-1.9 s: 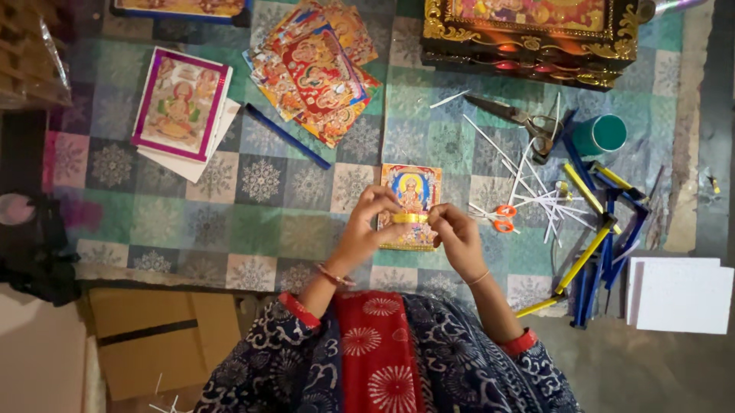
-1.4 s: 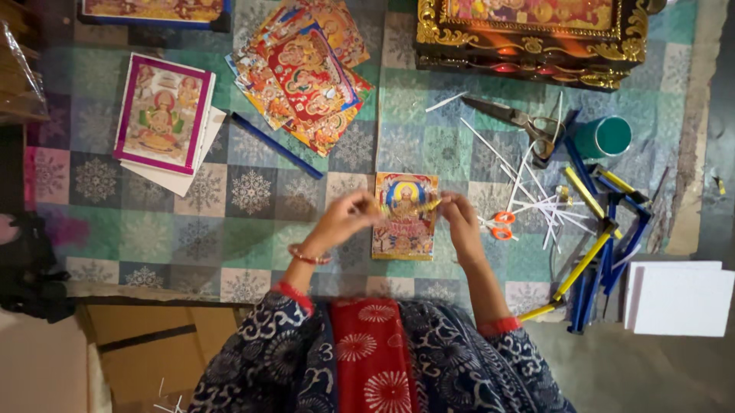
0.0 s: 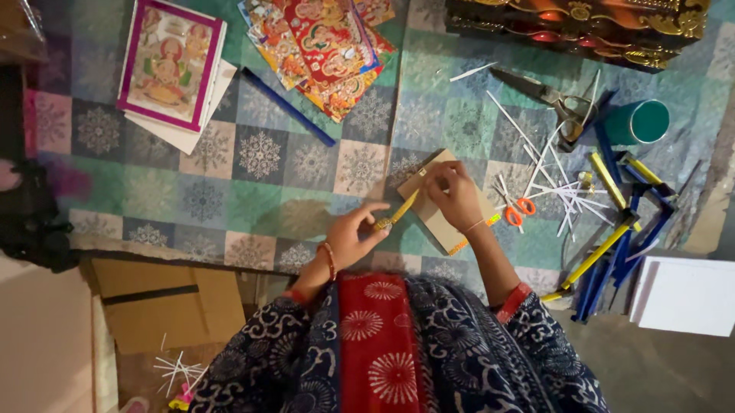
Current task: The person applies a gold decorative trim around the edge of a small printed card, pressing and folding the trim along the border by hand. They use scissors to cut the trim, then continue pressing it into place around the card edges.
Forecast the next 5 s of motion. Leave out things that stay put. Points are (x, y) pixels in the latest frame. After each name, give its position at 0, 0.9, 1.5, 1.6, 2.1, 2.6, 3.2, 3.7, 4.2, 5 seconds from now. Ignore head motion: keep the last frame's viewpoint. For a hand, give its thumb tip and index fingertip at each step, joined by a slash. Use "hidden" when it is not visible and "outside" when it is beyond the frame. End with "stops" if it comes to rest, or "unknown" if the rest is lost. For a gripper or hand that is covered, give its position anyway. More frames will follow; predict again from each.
small printed deity card with cardboard back: (448, 202) (448, 202) (448, 202) (448, 202) (448, 202) (448, 202) (449, 202) (450, 226) (431, 232) (438, 230)
roll of gold trim tape: (381, 225) hidden hidden hidden hidden hidden hidden (394, 202) (419, 201) (428, 196)
left hand: (393, 230)/(392, 204) (389, 205)/(409, 188) (396, 202)/(411, 186) (396, 201)/(411, 185) (398, 197)/(415, 181) (392, 201)/(408, 186) (382, 207)/(407, 187) (391, 208)/(397, 185) (433, 199)/(449, 178) (438, 198)/(453, 184)
right hand: (420, 173)/(422, 168) (420, 162)/(425, 158) (424, 160)/(432, 158) (424, 160)/(431, 158) (425, 157)/(434, 155) (422, 155)/(452, 144) (414, 211)/(452, 156) (440, 222)/(436, 171) (470, 210)/(456, 196) (447, 199)/(456, 178)

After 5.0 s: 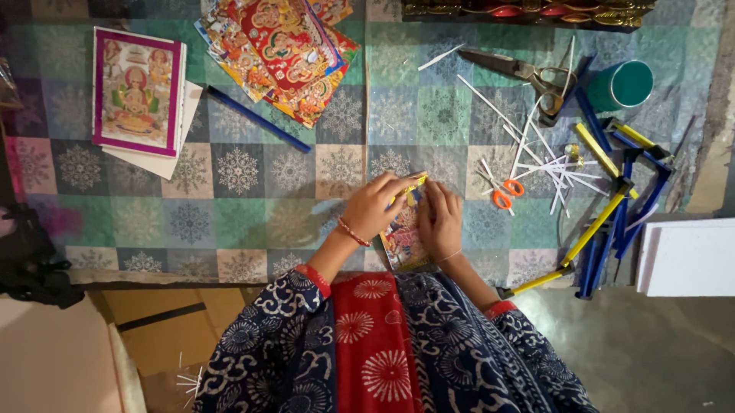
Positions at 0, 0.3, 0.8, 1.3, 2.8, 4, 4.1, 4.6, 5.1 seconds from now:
small printed deity card with cardboard back: (411, 225) (410, 225) (406, 225) (409, 232) (435, 204) stops
roll of gold trim tape: (400, 192) (398, 192) (409, 178) (430, 174) (375, 211) (360, 218) stops
left hand: (410, 192)/(422, 177) (409, 193)/(419, 179) (425, 170)/(436, 156) (432, 169)/(447, 158) (367, 220)/(373, 214) (362, 228)/(371, 220) stops
right hand: (420, 192)/(426, 169) (420, 192)/(424, 168) (408, 194)/(437, 167) (414, 190)/(422, 182) (395, 194)/(390, 200) (398, 174)/(400, 171) (398, 175)/(402, 171) (394, 175)/(407, 169) (393, 174)/(408, 170)

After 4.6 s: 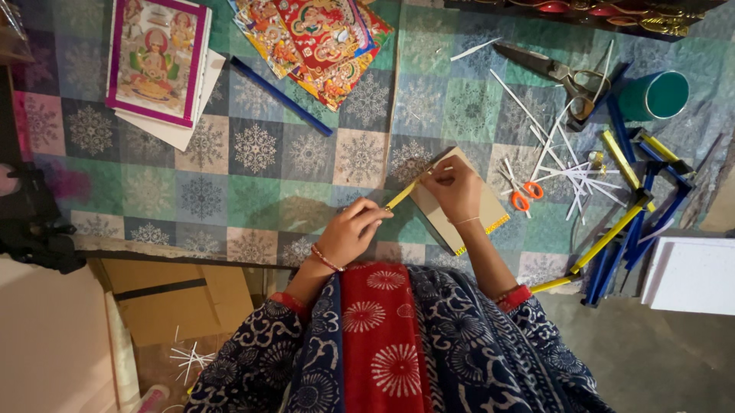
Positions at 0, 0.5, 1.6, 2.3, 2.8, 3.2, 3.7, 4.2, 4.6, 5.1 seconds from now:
small printed deity card with cardboard back: (458, 201) (458, 201) (458, 201) (458, 201) (454, 202) (448, 207) (442, 221) (430, 219) stops
roll of gold trim tape: (384, 210) (384, 210) (385, 212) (381, 215) (382, 214) (388, 201) (412, 181) (423, 181) (427, 173) (426, 172)
left hand: (385, 219)/(395, 213) (385, 220)/(395, 214) (385, 222)/(395, 215) (383, 226)/(392, 219) (380, 224)/(390, 218) (383, 214)/(394, 206) (425, 180)/(439, 174) (436, 180)/(449, 168) (439, 173)/(451, 161) (438, 171)/(454, 162)
right hand: (418, 168)/(431, 163) (417, 167)/(432, 165) (419, 169)/(445, 170) (406, 183)/(432, 171) (422, 218)/(462, 162) (424, 223)/(461, 165) (467, 195)/(421, 191) (446, 191)/(463, 173) (414, 207)/(419, 184) (396, 211)/(404, 178)

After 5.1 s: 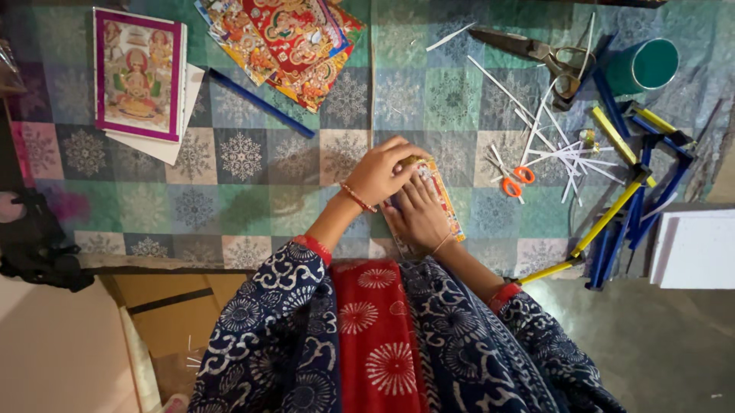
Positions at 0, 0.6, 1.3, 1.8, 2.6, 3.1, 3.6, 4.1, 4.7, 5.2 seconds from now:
roll of gold trim tape: (408, 163) (403, 177) hidden hidden hidden (382, 185) hidden hidden hidden hidden
left hand: (420, 162)/(434, 151) (414, 177)/(426, 164) (413, 173)/(428, 163) (412, 176)/(428, 166) (408, 177)/(423, 161) (403, 177)/(413, 146) (406, 187)/(426, 165) (399, 183)/(422, 167) (359, 202)/(382, 183) (362, 209)/(381, 189)
right hand: (383, 205)/(389, 172) (419, 179)/(432, 150) (419, 178)/(430, 147) (417, 180)/(429, 148) (409, 180)/(423, 144) (404, 181)/(420, 143) (410, 189)/(411, 156) (405, 189)/(405, 155) stops

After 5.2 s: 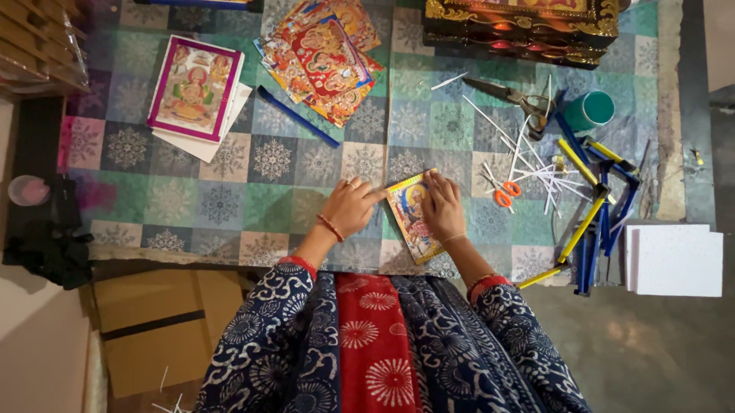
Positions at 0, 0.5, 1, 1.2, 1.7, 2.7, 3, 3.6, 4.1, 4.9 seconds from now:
small printed deity card with cardboard back: (424, 216) (424, 216) (424, 216) (424, 216) (424, 216) (424, 216) (424, 216) (427, 216) (421, 228) (390, 229)
roll of gold trim tape: hidden hidden hidden hidden hidden hidden hidden hidden (389, 186) (372, 193)
left hand: (382, 201)/(400, 183) (381, 201)/(397, 186) (381, 200)/(395, 184) (381, 199)/(395, 183) (382, 200)/(395, 182) (381, 202)/(395, 183) (382, 202)/(395, 183) (380, 199)/(395, 182) (393, 185)/(408, 170) (391, 186)/(397, 168)
right hand: (418, 183)/(419, 153) (419, 183)/(419, 154) (420, 183)/(419, 154) (420, 184)/(418, 154) (420, 183)/(419, 155) (386, 196)/(383, 173) (408, 181)/(413, 153) (387, 219)/(431, 164) (414, 206)/(395, 196) (398, 203)/(395, 187)

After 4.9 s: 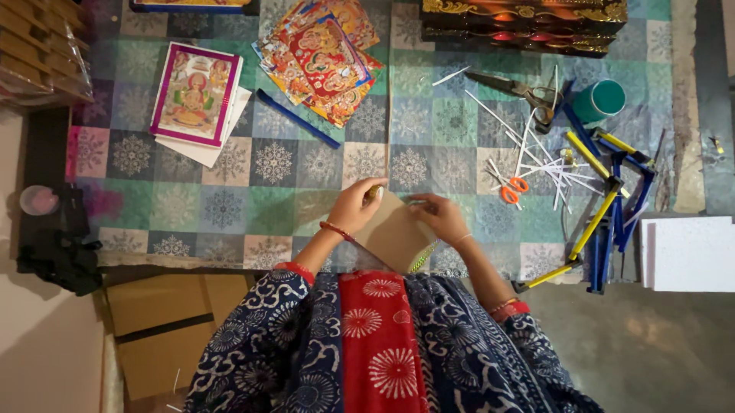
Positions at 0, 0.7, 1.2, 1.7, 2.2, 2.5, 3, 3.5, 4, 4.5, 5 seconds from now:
small printed deity card with cardboard back: (393, 229) (403, 215) (405, 216) (409, 220) stops
roll of gold trim tape: (373, 193) (385, 179) (381, 184) (376, 192) (373, 203) (372, 207) stops
small orange-handled scissors: (506, 184) (506, 184) (506, 184) (506, 184) (506, 184) (506, 184) (509, 185) (463, 200) (414, 217) (401, 206) (402, 207)
left hand: (392, 185)/(397, 167) (399, 174)/(401, 145) (392, 183)/(393, 149) (382, 194)/(391, 176) (382, 204)/(383, 181) (384, 205)/(384, 177) (385, 213)/(386, 181) (382, 210)/(382, 181) (381, 211)/(386, 177) (378, 207)/(381, 175) (375, 206)/(379, 176)
right hand: (400, 202)/(397, 186) (404, 179)/(396, 151) (399, 180)/(382, 159) (399, 181)/(381, 159) (390, 186)/(372, 172) (446, 165)/(448, 153) (505, 176)/(512, 171) (465, 321)/(457, 319) (402, 205)/(410, 230) (380, 200)/(397, 221) (380, 209)/(403, 219)

